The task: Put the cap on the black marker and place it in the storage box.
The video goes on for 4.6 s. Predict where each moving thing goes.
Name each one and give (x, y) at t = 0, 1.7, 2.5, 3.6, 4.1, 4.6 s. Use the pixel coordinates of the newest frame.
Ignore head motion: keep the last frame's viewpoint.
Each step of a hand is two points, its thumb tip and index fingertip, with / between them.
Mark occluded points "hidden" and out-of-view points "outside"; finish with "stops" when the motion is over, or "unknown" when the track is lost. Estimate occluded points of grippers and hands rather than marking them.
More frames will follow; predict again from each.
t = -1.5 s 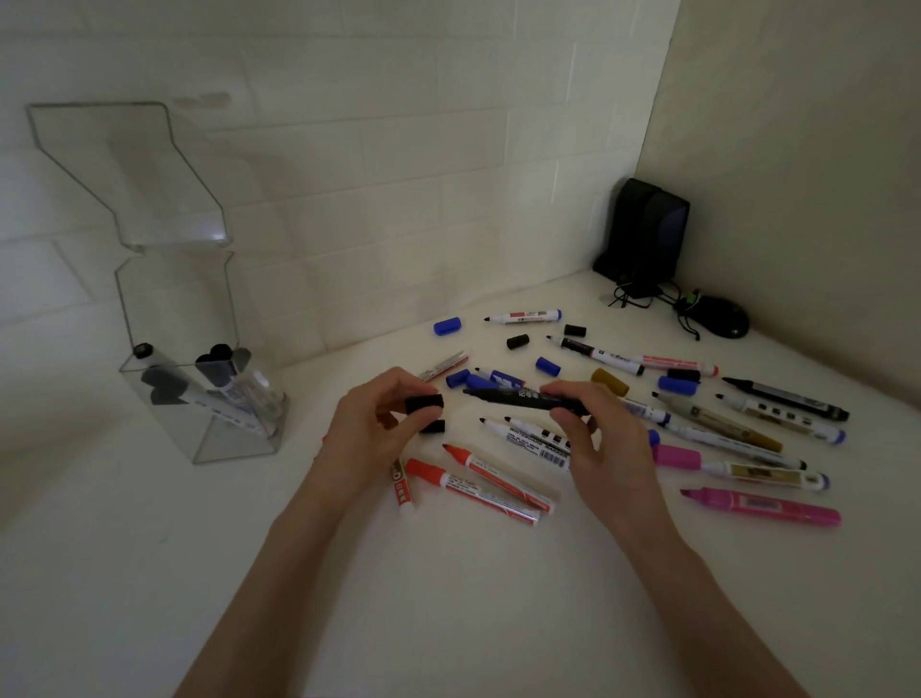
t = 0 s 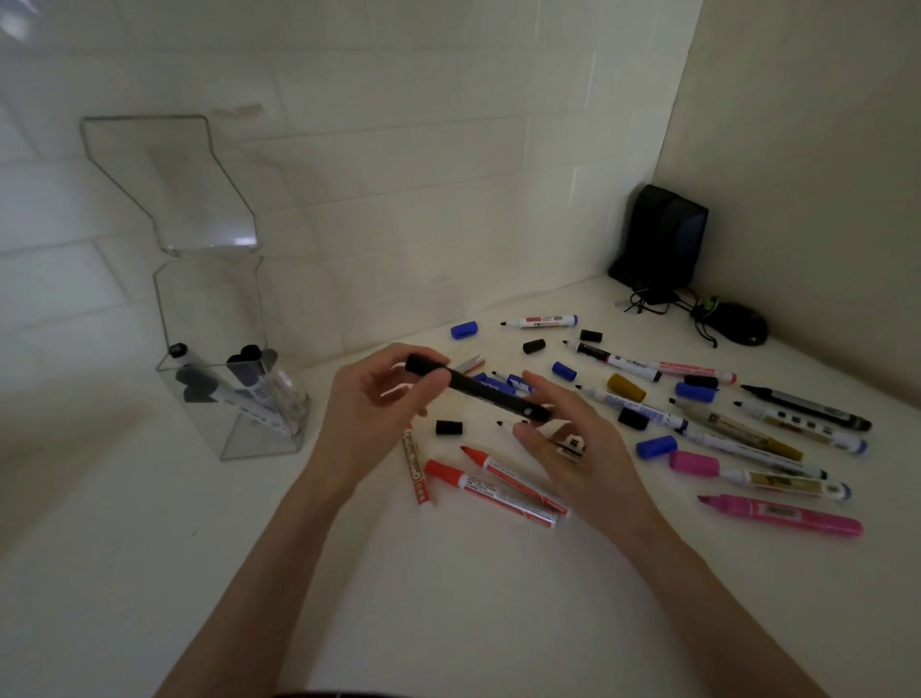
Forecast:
all-black marker: (486, 391) hidden hidden hidden hidden (222, 357)
black marker cap: (423, 366) hidden hidden hidden hidden (204, 328)
black marker with grey label: (809, 409) (809, 409) (804, 408) (834, 384) (698, 343) (569, 383)
black marker cap: (701, 381) (701, 381) (701, 381) (718, 344) (536, 388) (475, 387)
left hand: (443, 380)/(445, 364) (361, 358)/(388, 339) (639, 406)/(636, 377) (713, 350)/(710, 338) (536, 399)/(551, 383) (475, 398)/(480, 380)
right hand: (516, 428)/(521, 373) (630, 436)/(617, 413) (821, 404)/(816, 400) (860, 392)/(849, 389) (734, 349)/(710, 343) (589, 386)/(579, 371)

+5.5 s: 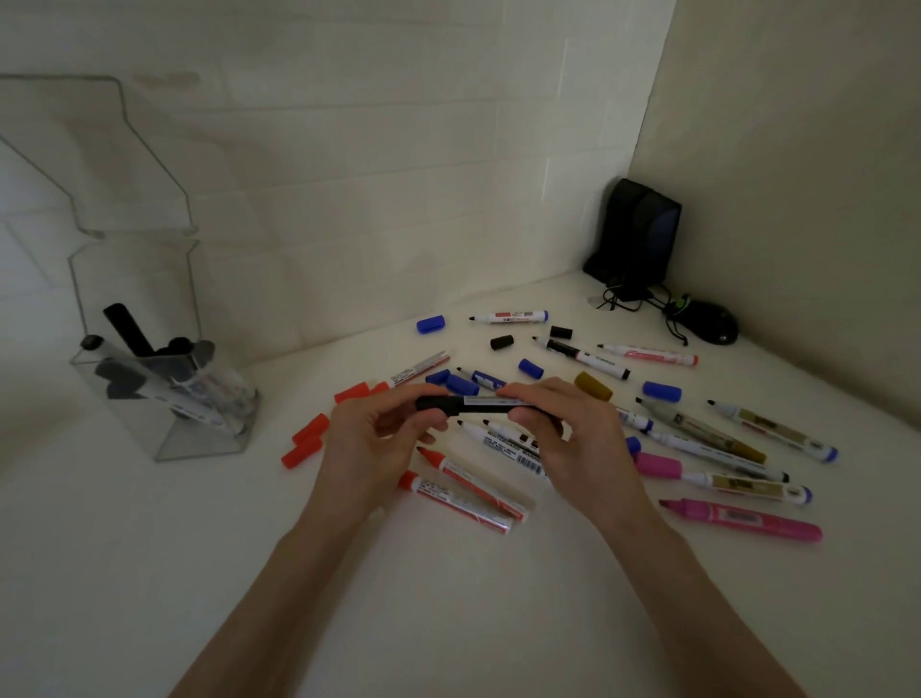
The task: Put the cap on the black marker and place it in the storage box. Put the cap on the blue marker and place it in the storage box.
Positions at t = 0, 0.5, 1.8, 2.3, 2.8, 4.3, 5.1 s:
black marker with grey label: (497, 407) (481, 396) (131, 333) hidden hidden hidden hidden
black marker cap: (436, 404) (423, 398) (115, 293) hidden hidden hidden hidden
white marker with black printed label: (507, 448) (507, 448) (507, 448) (507, 448) (507, 448) (612, 371) (518, 394)
black marker cap: (501, 343) (501, 343) (501, 343) (501, 343) (501, 343) (506, 329) (446, 393)
left hand: (435, 414)/(446, 385) (455, 403)/(455, 385) (142, 313)/(126, 284) (113, 296)/(127, 296) (173, 348)/(199, 305) (509, 338)/(506, 329) (445, 401)/(457, 379)
right hand: (517, 410)/(502, 384) (503, 401)/(489, 378) (630, 382)/(621, 362) (660, 384)/(651, 360) (544, 418)/(552, 415) (618, 385)/(621, 369) (558, 396)/(537, 377)

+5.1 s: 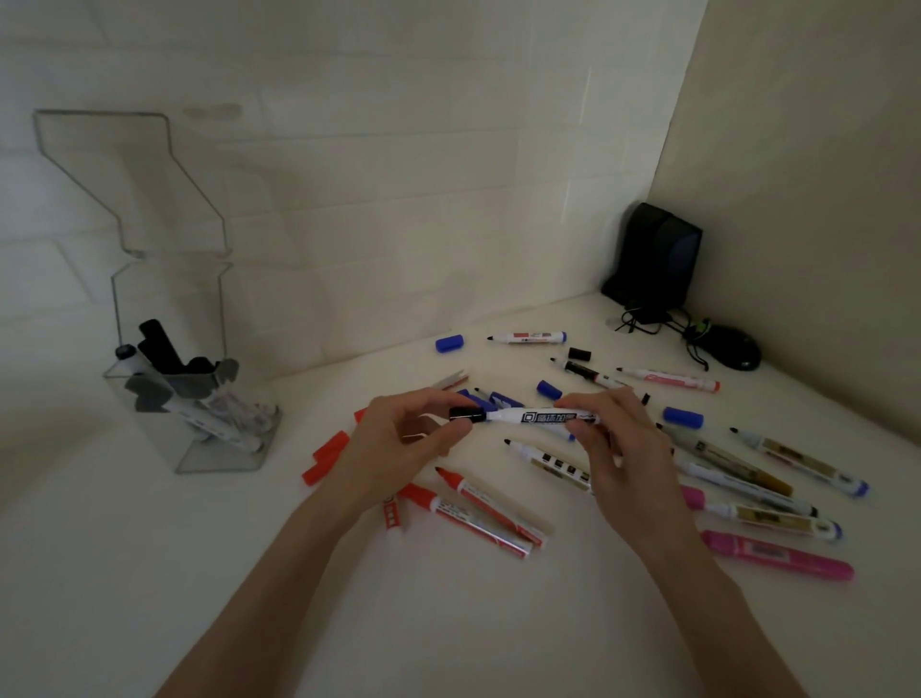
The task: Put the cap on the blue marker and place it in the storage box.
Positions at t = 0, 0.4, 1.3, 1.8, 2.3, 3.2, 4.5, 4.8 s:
white marker with black printed label: (538, 417) (520, 426) (512, 419) (246, 291) (156, 361) (226, 387) stops
black marker cap: (466, 414) (463, 420) (451, 407) (130, 237) (124, 300) (192, 342) stops
black and white Expo marker: (600, 379) (600, 379) (600, 379) (600, 379) (600, 379) (597, 376) (570, 401) (561, 410)
black marker cap: (426, 445) (426, 445) (426, 445) (426, 445) (426, 445) (426, 445) (485, 406) (495, 414)
left hand: (465, 422)/(477, 401) (463, 426)/(478, 406) (454, 412)/(465, 400) (147, 246)/(155, 224) (143, 307)/(148, 282) (368, 374)/(395, 346) (479, 415)/(493, 395) (485, 422)/(501, 399)
right hand: (579, 421)/(558, 401) (551, 433)/(537, 411) (535, 429)/(522, 403) (511, 443)/(513, 391) (479, 440)/(477, 412) (611, 383)/(615, 380) (620, 400)/(592, 384) (609, 402)/(582, 383)

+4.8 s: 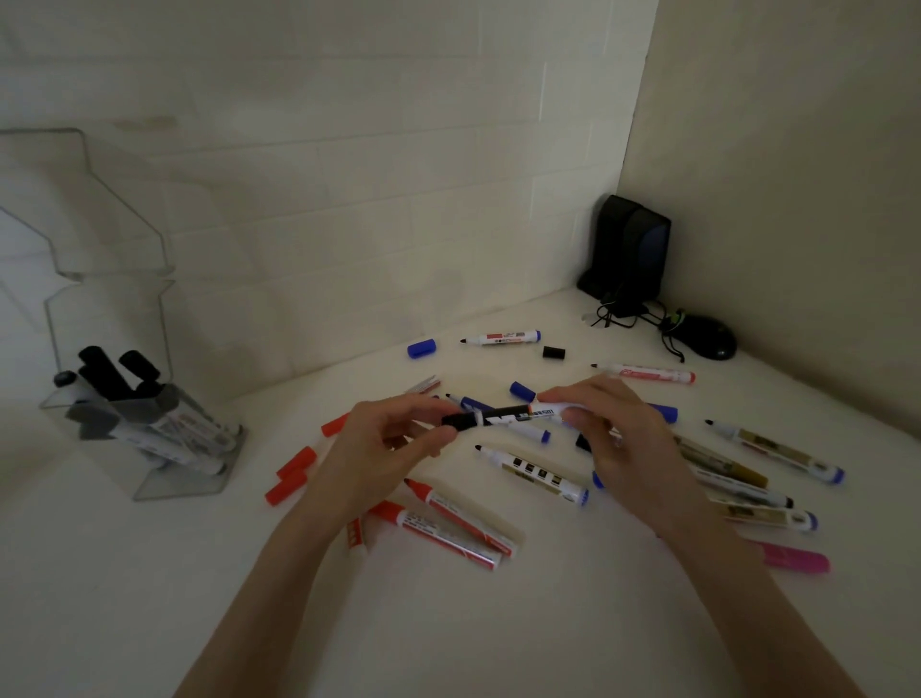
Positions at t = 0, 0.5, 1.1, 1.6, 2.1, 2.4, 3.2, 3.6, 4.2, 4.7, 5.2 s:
black and white Expo marker: (527, 414) (502, 437) (321, 355) (46, 354) (140, 381) stops
black marker cap: (459, 422) (444, 439) (230, 306) outside (111, 359) (90, 361) hidden hidden hidden hidden hidden
blue marker with black squares and gold label: (534, 474) (534, 474) (534, 474) (534, 474) (534, 474) (534, 474) (527, 476) (546, 466) (546, 434) (551, 419) (527, 430)
blue marker cap: (450, 413) (450, 413) (450, 413) (450, 413) (450, 413) (450, 413) (450, 413) (450, 412) (439, 450) (457, 448) (467, 428)
left hand: (449, 431)/(463, 407) (427, 438)/(446, 429) (210, 307)/(219, 277) outside (84, 368)/(89, 351) (67, 375)/(91, 326) (371, 394)/(388, 385) (432, 404)/(445, 379) (443, 439)/(439, 422) (461, 447)/(464, 436) (468, 430)/(476, 416)
right hand: (573, 404)/(545, 386) (558, 435)/(524, 416) (496, 461)/(479, 420) (476, 462)/(451, 443) (528, 426)/(517, 410) (594, 405)/(585, 391) (518, 480)/(520, 466) (531, 470)/(534, 451) (544, 443)/(544, 426) (566, 446)/(555, 415) (545, 438)/(528, 414)

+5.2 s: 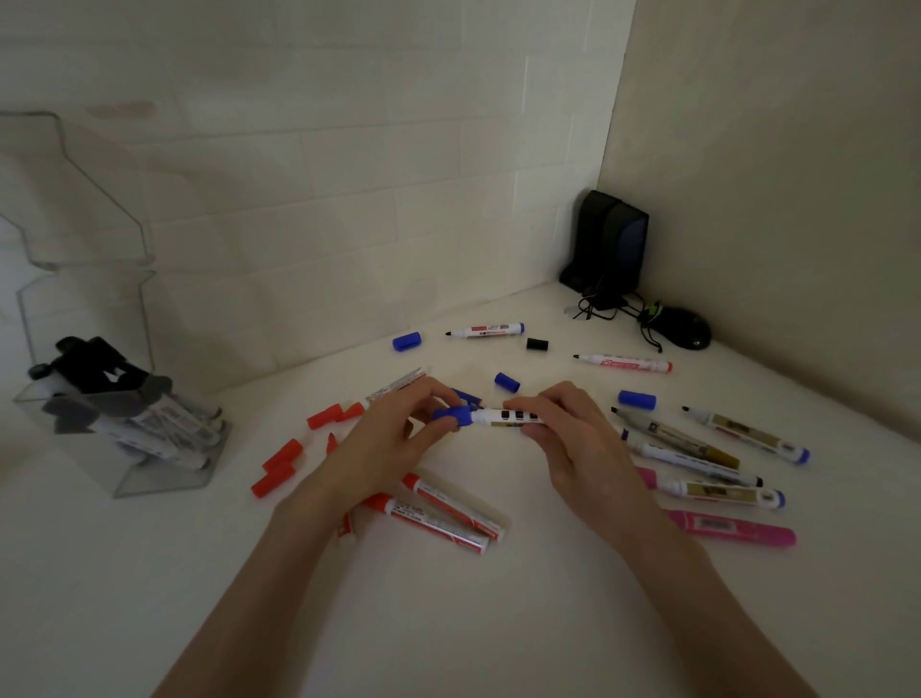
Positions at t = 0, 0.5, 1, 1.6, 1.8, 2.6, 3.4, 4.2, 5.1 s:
blue marker with black squares and gold label: (512, 417) (509, 414) (507, 421) (481, 422) (422, 413) (140, 359) (177, 406) stops
blue marker cap: (453, 417) (452, 410) (453, 414) (435, 391) (378, 368) (95, 330) (133, 364) stops
white whiteboard marker with black end: (692, 461) (692, 461) (692, 461) (692, 461) (692, 461) (692, 461) (692, 461) (642, 413) (481, 457)
blue marker cap: (597, 461) (597, 461) (597, 461) (597, 461) (597, 461) (597, 461) (597, 461) (536, 430) (415, 446)
left hand: (455, 419)/(462, 406) (450, 414)/(465, 392) (447, 418)/(463, 390) (435, 392)/(448, 380) (376, 375)/(370, 341) (96, 335)/(82, 321) (404, 405)/(441, 383) (533, 441)/(544, 413) (412, 450)/(428, 431)
right hand: (529, 426)/(513, 402) (533, 417)/(520, 391) (521, 425)/(509, 397) (486, 432)/(474, 410) (467, 447)/(464, 399) (403, 428)/(389, 403) (626, 428)/(618, 409) (630, 413)/(623, 403) (474, 461)/(461, 428)

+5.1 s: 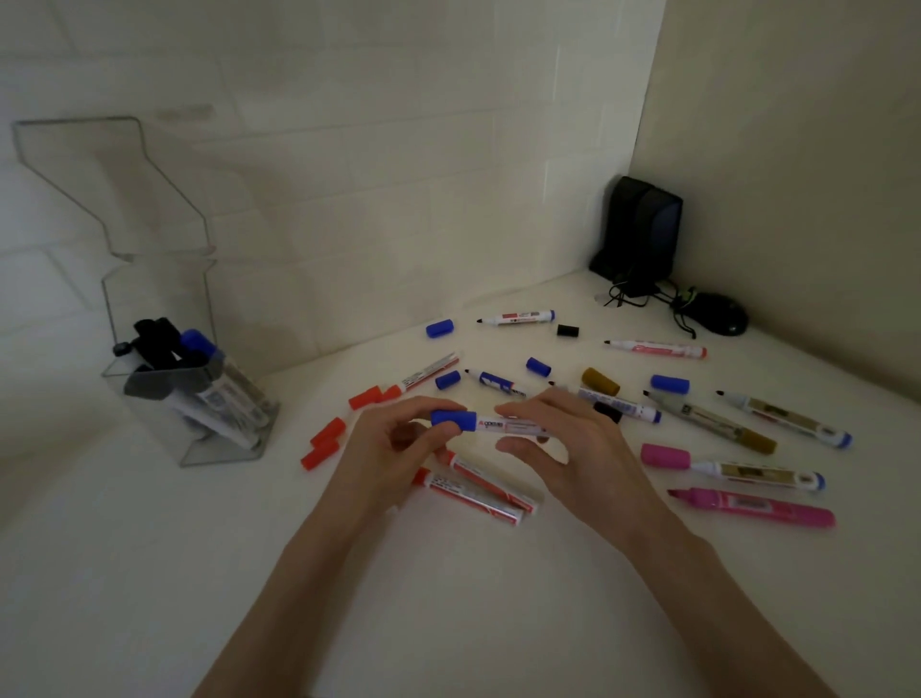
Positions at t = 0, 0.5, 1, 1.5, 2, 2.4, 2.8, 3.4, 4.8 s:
white whiteboard marker with black end: (518, 427) (511, 434) (520, 428) (562, 410) (532, 456) stops
blue marker cap: (453, 420) (456, 427) (445, 414) (429, 400) (423, 398) (422, 398) (429, 400) (439, 417) (436, 422)
white marker with blue print: (610, 403) (610, 403) (610, 403) (610, 403) (610, 403) (599, 396) (561, 377) (499, 413) (502, 422)
black marker cap: (607, 412) (607, 412) (607, 412) (607, 412) (607, 412) (607, 412) (573, 422) hidden hidden
left hand: (450, 426)/(466, 406) (456, 427)/(469, 413) (445, 422)/(455, 400) (431, 408)/(436, 389) (427, 405)/(428, 384) (427, 408)/(427, 382) (428, 404)/(437, 385) (442, 422)/(452, 397) (456, 430)/(462, 407)
right hand: (509, 436)/(496, 406) (512, 440)/(500, 418) (532, 427)/(517, 405) (570, 407)/(535, 403) (522, 457)/(529, 441) (628, 399)/(629, 391) (596, 382)/(584, 365) (525, 434)/(513, 401) (536, 427)/(516, 409)

